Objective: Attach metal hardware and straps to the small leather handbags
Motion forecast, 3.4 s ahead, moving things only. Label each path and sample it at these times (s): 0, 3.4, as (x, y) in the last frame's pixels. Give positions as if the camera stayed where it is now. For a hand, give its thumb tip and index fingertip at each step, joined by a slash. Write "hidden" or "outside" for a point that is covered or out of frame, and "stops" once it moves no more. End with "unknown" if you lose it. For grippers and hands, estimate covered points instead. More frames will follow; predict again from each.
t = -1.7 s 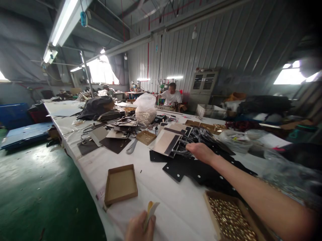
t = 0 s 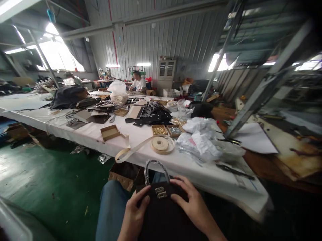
dark brown leather handbag: (162, 218) (156, 150)
left hand: (149, 195)/(150, 186) (148, 133)/(149, 137)
right hand: (173, 192)/(171, 178) (223, 151)/(222, 151)

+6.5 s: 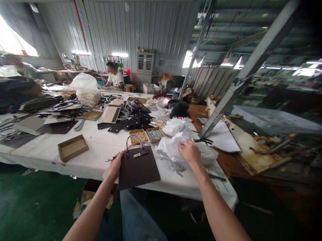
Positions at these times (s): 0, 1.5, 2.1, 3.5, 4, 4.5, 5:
small gold metal clasp: hidden (203, 163) (157, 179) (144, 207) (148, 211) (147, 212) (144, 213)
left hand: (124, 151)/(126, 153) (135, 156)/(127, 148) (155, 189)/(156, 174) (143, 208)/(148, 203) (149, 214)/(152, 213) (148, 215)/(151, 213) (145, 215)/(147, 214)
right hand: (181, 144)/(181, 145) (204, 162)/(203, 159) (160, 184)/(160, 177) (150, 202)/(148, 207) (155, 212)/(153, 216) (155, 214)/(152, 218) (152, 215)/(148, 217)

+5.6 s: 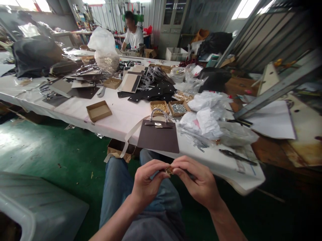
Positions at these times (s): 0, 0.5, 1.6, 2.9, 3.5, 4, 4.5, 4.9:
small gold metal clasp: (169, 171) (168, 171) (167, 174) (167, 171) (168, 170) (169, 171) (171, 168) (182, 146)
left hand: (168, 174)/(172, 169) (168, 171)/(172, 168) (168, 175)/(173, 172) (169, 172)/(172, 170) (169, 171)/(173, 169) (171, 171)/(174, 169) (173, 171)/(174, 164) (153, 139)/(154, 131)
right hand: (176, 172)/(172, 170) (173, 169)/(171, 172) (173, 176)/(170, 173) (173, 172)/(170, 171) (173, 171)/(170, 170) (174, 172)/(172, 170) (172, 171)/(172, 165) (180, 150)/(179, 144)

